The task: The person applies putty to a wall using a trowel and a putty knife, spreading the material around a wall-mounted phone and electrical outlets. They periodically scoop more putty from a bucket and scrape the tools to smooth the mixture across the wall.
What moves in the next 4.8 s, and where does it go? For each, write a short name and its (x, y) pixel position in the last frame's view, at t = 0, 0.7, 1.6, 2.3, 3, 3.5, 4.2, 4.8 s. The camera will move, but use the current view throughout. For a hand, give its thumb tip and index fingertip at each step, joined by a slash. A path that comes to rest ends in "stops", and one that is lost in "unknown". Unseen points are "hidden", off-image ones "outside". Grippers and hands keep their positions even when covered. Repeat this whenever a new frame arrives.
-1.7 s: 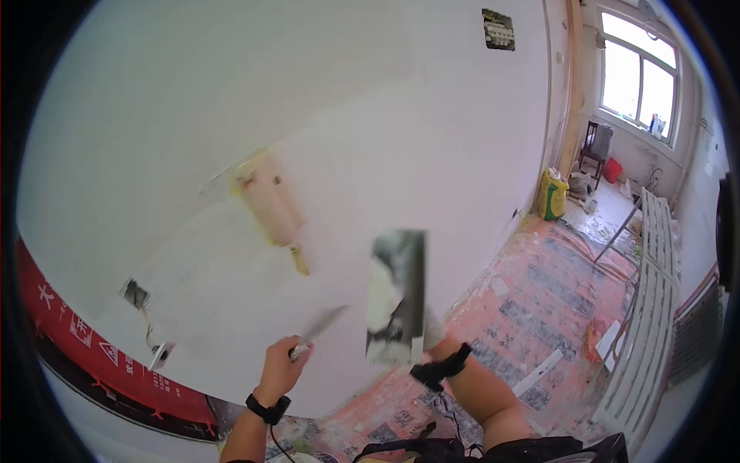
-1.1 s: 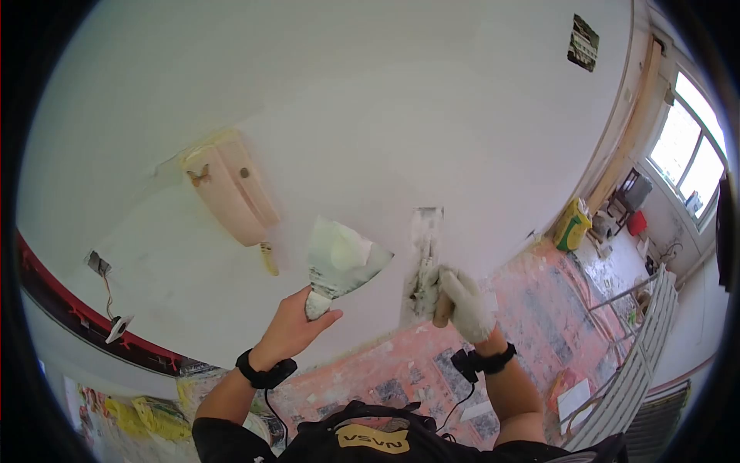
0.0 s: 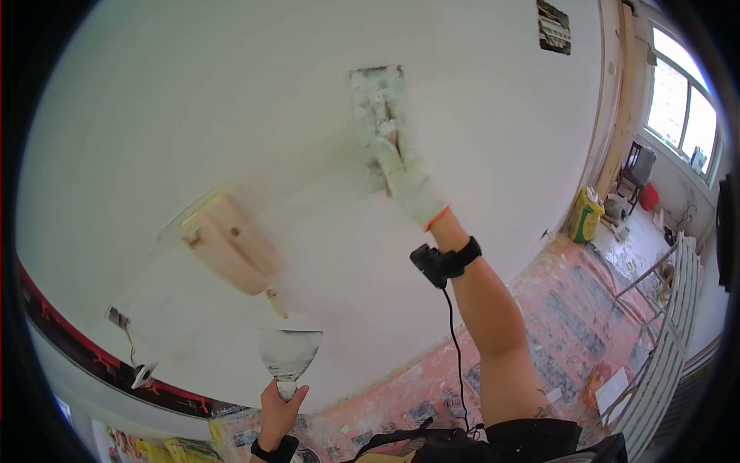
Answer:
rectangular plastering trowel: (380, 125) (469, 84) (382, 236) (403, 291) (268, 198) (314, 147) (484, 96) (344, 269)
wide putty knife: (288, 359) (383, 299) (362, 330) (340, 344) (283, 378) (301, 375) (340, 360) (328, 387)
left hand: (305, 391)/(296, 386) (404, 329)/(390, 335) (382, 357)/(366, 357) (361, 378)/(348, 363) (306, 405)/(292, 396) (322, 401)/(312, 395) (366, 387)/(353, 387) (349, 413)/(338, 406)
right hand: (379, 144)/(382, 145) (473, 94)/(461, 99) (381, 249)/(382, 238) (420, 287)/(430, 299) (275, 250)/(273, 224) (305, 187)/(311, 172) (509, 86)/(502, 104) (348, 279)/(355, 268)

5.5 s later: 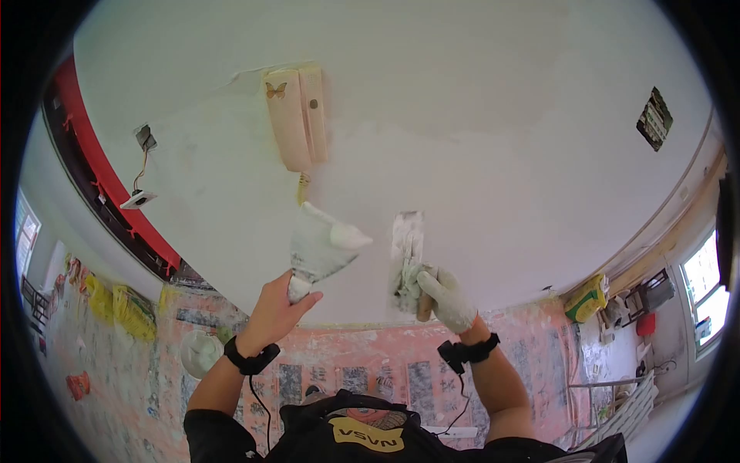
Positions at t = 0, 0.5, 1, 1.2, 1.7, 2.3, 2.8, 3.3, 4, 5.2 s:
rectangular plastering trowel: (407, 262) (379, 157) (385, 128) (471, 130) (552, 168) (510, 130) (381, 192) (563, 163) (367, 184) (543, 166)
wide putty knife: (320, 251) (284, 260) (283, 269) (294, 265) (343, 265) (305, 278) (286, 295) (298, 292) (292, 306) (309, 305)
left hand: (319, 294)/(308, 278) (281, 300)/(270, 284) (285, 301)/(276, 293) (298, 298)/(288, 289) (348, 298)/(335, 296) (312, 309)/(303, 305) (291, 329)/(283, 327) (304, 325)/(296, 322) (296, 339)/(289, 329) (313, 332)/(304, 329)
right hand: (408, 285)/(406, 286) (359, 189)/(366, 177) (356, 153)/(371, 138) (457, 154)/(459, 155) (556, 178)/(542, 178) (528, 148)/(515, 159) (373, 229)/(379, 216) (564, 164)/(555, 166) (368, 199)/(369, 194) (539, 175)/(535, 175)

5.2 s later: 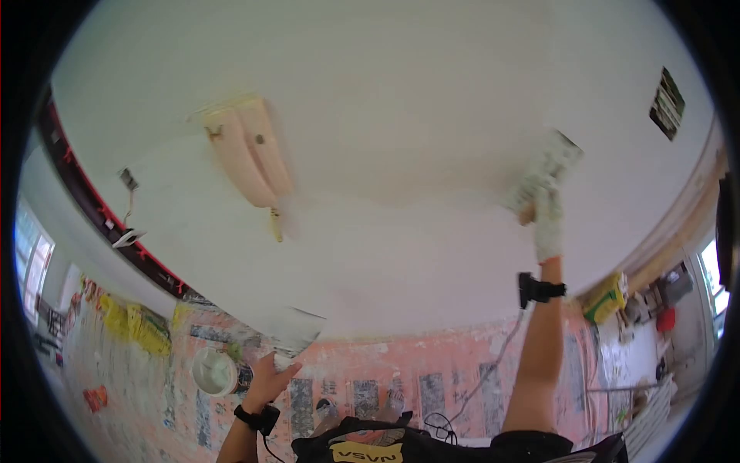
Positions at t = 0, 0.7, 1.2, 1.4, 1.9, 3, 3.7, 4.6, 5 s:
rectangular plastering trowel: (543, 175) (271, 349) (195, 346) (186, 263) (189, 158) (179, 146) (138, 181) (146, 208) (164, 299)
wide putty knife: (294, 336) (250, 371) (181, 338) (167, 309) (160, 312) (149, 323) (152, 310) (164, 308) (156, 312)
left hand: (297, 362)/(290, 359) (243, 412)/(248, 397) (162, 337)/(161, 320) (153, 323)/(153, 308) (158, 331)/(159, 326) (152, 328)/(154, 324) (152, 326)/(154, 320) (162, 330)/(163, 325) (151, 338)/(154, 333)
right hand: (540, 186)/(535, 185) (272, 358)/(270, 340) (196, 342)/(188, 340) (189, 262)/(191, 253) (198, 174)/(208, 161) (185, 173)/(195, 160) (144, 190)/(144, 173) (156, 214)/(156, 198) (163, 304)/(166, 295)

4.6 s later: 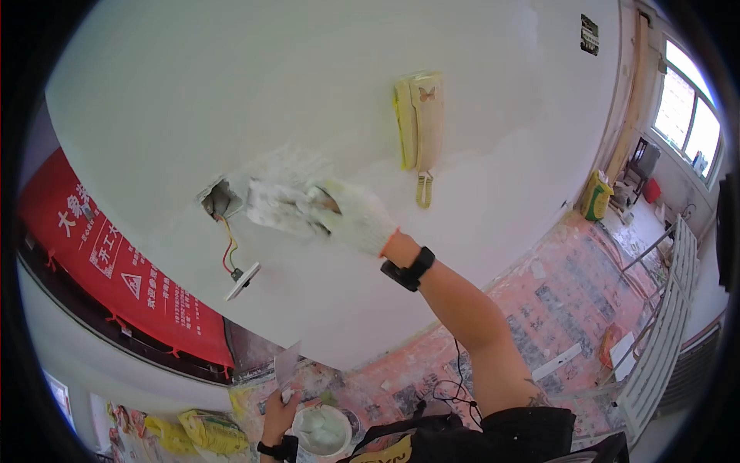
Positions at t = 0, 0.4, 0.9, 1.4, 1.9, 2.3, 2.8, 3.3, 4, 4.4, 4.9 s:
rectangular plastering trowel: (296, 208) (346, 322) (323, 297) (253, 187) (383, 194) (372, 159) (217, 218) (289, 330) (269, 399) (258, 370) (265, 423)
wide putty knife: (286, 370) (319, 359) (292, 333) (250, 380) (258, 385) (265, 390) (265, 396) (291, 392) (235, 414) (241, 424) (256, 433)
left hand: (297, 397)/(294, 391) (332, 394)/(326, 389) (301, 371)/(288, 359) (275, 412)/(266, 402) (281, 413)/(277, 410) (286, 417)/(283, 414) (288, 423)/(285, 420) (303, 426)/(300, 418) (221, 424)/(211, 408) (255, 454)/(247, 440) (241, 445)/(234, 428)
right hand: (320, 208)/(318, 186) (352, 326)/(343, 318) (332, 320)/(329, 316) (255, 224)/(259, 211) (384, 208)/(376, 220) (388, 156)/(380, 179) (221, 223)/(236, 223) (290, 330)/(279, 311) (258, 401)/(251, 397) (246, 369)/(241, 366) (261, 417)/(255, 422)

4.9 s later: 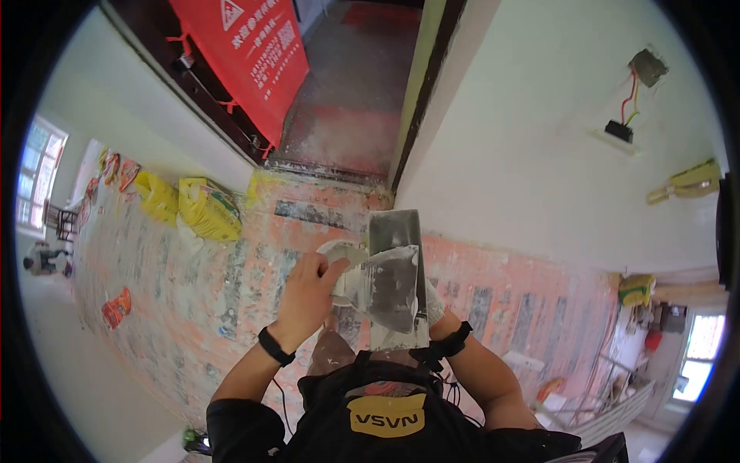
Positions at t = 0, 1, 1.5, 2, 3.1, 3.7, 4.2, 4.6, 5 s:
rectangular plastering trowel: (398, 275) (426, 391) (418, 357) (415, 328) (600, 46) (635, 46) (635, 54) outside (593, 202)
wide putty knife: (377, 286) (356, 278) (359, 271) (394, 311) (276, 245) (249, 277) (249, 285) (264, 272) (426, 281)
left hand: (328, 292)/(342, 264) (352, 282)/(348, 277) (346, 279)/(339, 273) (360, 304)/(373, 292) (279, 287)/(278, 285) (263, 312)/(258, 302) (260, 323)/(251, 304) (280, 316)/(275, 316) (411, 361)/(397, 348)
right hand: (398, 266)/(376, 265) (419, 394)/(416, 388) (414, 359)/(410, 354) (420, 315)/(422, 297) (615, 71)/(608, 61) (638, 64)/(646, 74) (643, 70)/(647, 78) outside (598, 215)/(588, 140)

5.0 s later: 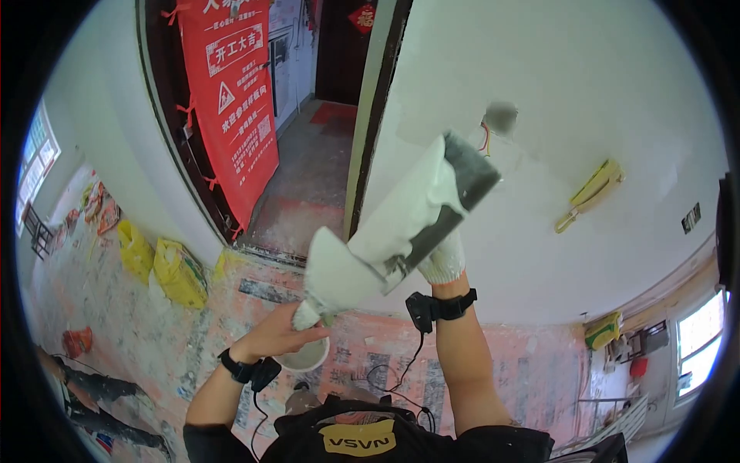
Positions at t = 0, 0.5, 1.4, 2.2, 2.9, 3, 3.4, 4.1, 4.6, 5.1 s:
rectangular plastering trowel: (423, 211) (459, 291) (539, 109) (615, 97) (576, 169) (591, 192) (531, 260) (568, 234) (570, 229) (574, 214)
wide putty knife: (333, 278) (372, 294) (379, 307) (368, 310) (383, 314) (393, 309) (475, 276) (410, 240) (433, 162) (538, 97)
white wired switch plate: (481, 181) (481, 181) (481, 181) (481, 181) (481, 181) (481, 181) (481, 181) (481, 181) (477, 177) (559, 137)
left hand: (326, 335)/(318, 328) (377, 346)/(369, 330) (390, 352)/(382, 345) (383, 349)/(377, 347) (394, 354)/(387, 350) (404, 351)/(397, 349) (471, 313)/(463, 310) (433, 260)/(429, 258) (462, 186)/(455, 177) (543, 129)/(527, 109)
right hand: (419, 213)/(418, 180) (493, 282)/(472, 300) (536, 143)/(539, 133) (603, 110)/(600, 109) (562, 174)/(567, 171) (573, 191)/(580, 190) (542, 261)/(530, 256) (574, 240)/(567, 231) (574, 235)/(572, 220) (576, 227)/(578, 225)

